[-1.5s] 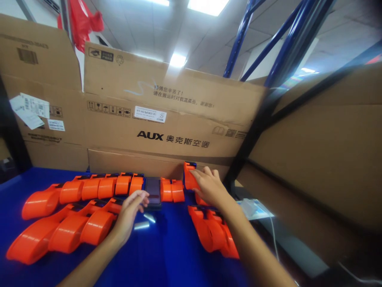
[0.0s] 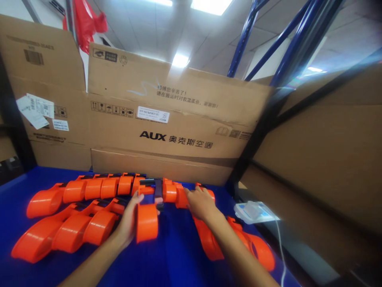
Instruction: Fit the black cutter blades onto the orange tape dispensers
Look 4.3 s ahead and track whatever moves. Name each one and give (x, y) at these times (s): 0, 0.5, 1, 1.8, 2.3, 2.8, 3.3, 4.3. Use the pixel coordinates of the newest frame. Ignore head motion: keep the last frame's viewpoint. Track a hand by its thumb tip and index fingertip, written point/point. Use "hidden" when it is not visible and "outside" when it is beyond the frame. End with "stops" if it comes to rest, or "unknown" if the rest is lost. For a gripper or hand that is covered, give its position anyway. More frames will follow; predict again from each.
orange tape dispenser: (147, 218) (153, 223) (152, 229) (155, 235) (147, 237) (142, 236) (137, 236) (153, 235)
black cutter piece: (147, 183) (156, 186) (160, 191) (158, 194) stops
left hand: (145, 194)/(153, 192) (152, 200)/(155, 191) (155, 203)/(157, 195) (156, 201)/(157, 191) (154, 199)/(156, 198) unknown
right hand: (191, 202)/(186, 191) (183, 186)/(180, 186) (180, 194)/(179, 196) (166, 204)/(170, 215) (166, 208)/(166, 213) (180, 217)/(174, 213) (185, 233)/(182, 229) (178, 221)/(171, 217)

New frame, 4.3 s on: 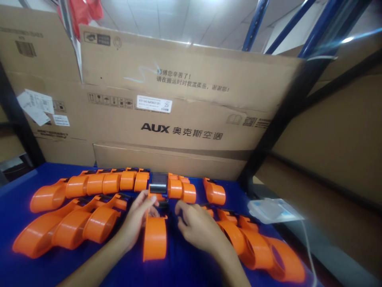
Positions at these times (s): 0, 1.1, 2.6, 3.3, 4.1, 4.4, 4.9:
orange tape dispenser: (155, 234) (156, 245) (151, 241) (151, 247) (142, 239) (142, 240) (145, 245)
black cutter piece: (158, 189) (158, 196) (155, 193) (156, 197) (149, 191) (150, 192) (155, 196)
small blue screwdriver: hidden (168, 206) (169, 207) (166, 205) (176, 203) hidden hidden
right hand: (182, 219)/(175, 215) (167, 207)/(164, 205) (165, 207)/(162, 199) (167, 207)/(164, 206) (175, 205)/(171, 205) (165, 212)/(160, 206) (169, 201)/(166, 189)

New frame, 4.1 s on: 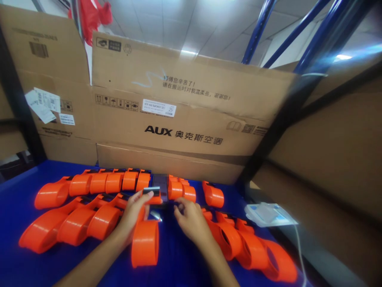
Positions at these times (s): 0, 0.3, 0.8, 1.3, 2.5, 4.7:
orange tape dispenser: (145, 238) (145, 239) (148, 243) (141, 235) (148, 249) hidden
black cutter piece: (152, 191) (153, 193) (158, 197) (171, 195) hidden hidden
silver metal blade: hidden hidden hidden (152, 188) (159, 197) (157, 218)
left hand: (153, 192)/(152, 200) (154, 193)/(154, 200) (160, 198)/(160, 199) (150, 189)/(152, 202) (162, 199)/(164, 201) unknown
right hand: (176, 206)/(172, 206) (166, 213)/(161, 207) (171, 202)/(168, 190) (172, 199)/(170, 192) (166, 199)/(165, 199) (155, 218)/(155, 219)

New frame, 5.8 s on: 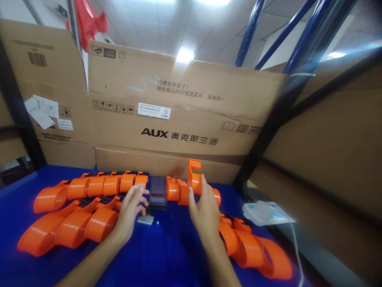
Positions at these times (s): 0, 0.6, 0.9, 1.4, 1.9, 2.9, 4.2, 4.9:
orange tape dispenser: (195, 178) (196, 190) (195, 191) (196, 194) stops
orange tape dispenser: (227, 238) (227, 238) (227, 238) (212, 233) (202, 229) (146, 220) (146, 233) (138, 234)
black cutter piece: hidden hidden hidden hidden hidden (150, 182) (156, 191) (153, 189)
left hand: (141, 188)/(144, 187) (145, 192)/(148, 191) (145, 191)/(149, 191) (148, 194)/(151, 195) (152, 197)/(154, 199) (149, 191)/(152, 188) (153, 197)/(154, 188) (147, 192)/(148, 190)
right hand: (192, 188)/(202, 174) (196, 191)/(201, 182) (199, 189)/(199, 182) (211, 227)/(215, 223) (204, 228)/(206, 230) (168, 191)/(165, 195) (163, 206)/(164, 212) (162, 207)/(162, 208)

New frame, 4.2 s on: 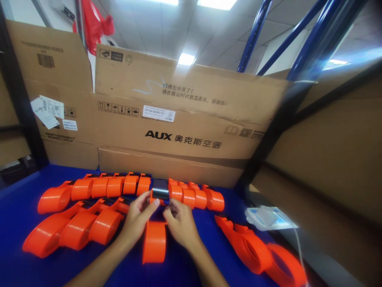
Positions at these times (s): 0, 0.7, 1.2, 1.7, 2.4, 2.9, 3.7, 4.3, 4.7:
orange tape dispenser: (155, 237) (147, 238) (143, 234) (138, 231) (142, 234) (159, 240) (151, 249) (151, 244) (155, 243)
black cutter piece: (161, 194) (158, 192) (152, 189) (147, 186) (154, 190) (161, 196) (156, 201) (154, 198) (154, 198)
left hand: (158, 200)/(158, 191) (151, 195)/(152, 193) unknown
right hand: (167, 209)/(168, 215) (166, 210)/(166, 211) (167, 222)/(162, 216) (169, 230)/(164, 226) (169, 231)/(164, 231) (167, 206)/(165, 197) (166, 213)/(163, 212) (165, 210)/(160, 198) (166, 211)/(161, 197)

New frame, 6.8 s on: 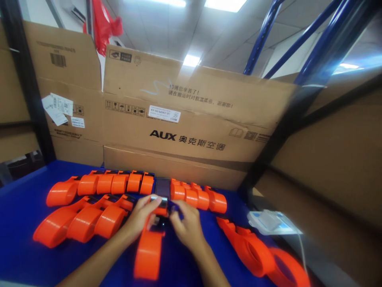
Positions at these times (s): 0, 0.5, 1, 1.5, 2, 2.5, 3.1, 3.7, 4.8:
orange tape dispenser: (149, 249) (150, 246) (150, 248) (157, 242) (139, 225) (141, 229) (156, 248) (161, 246) hidden
black cutter piece: (161, 202) (159, 199) (162, 201) (165, 198) (170, 203) (167, 210) hidden hidden hidden
silver metal blade: hidden hidden hidden hidden (152, 186) (155, 188) (165, 197) (168, 196) (183, 191)
small blue screwdriver: (175, 209) (183, 209) hidden hidden hidden hidden hidden hidden hidden
left hand: (161, 198)/(165, 206) (160, 196)/(161, 201) (161, 196)/(163, 203) (162, 199)/(164, 197) (148, 186)/(152, 187) (149, 190)/(153, 193) (165, 204)/(163, 198) (165, 204)/(164, 195) unknown
right hand: (174, 207)/(169, 204) (182, 210)/(182, 214) (180, 200)/(177, 203) (170, 205)/(166, 196) (175, 206)/(173, 203) (175, 214)/(170, 208) (172, 200)/(170, 200) (174, 198)/(172, 198) (188, 193)/(187, 193)

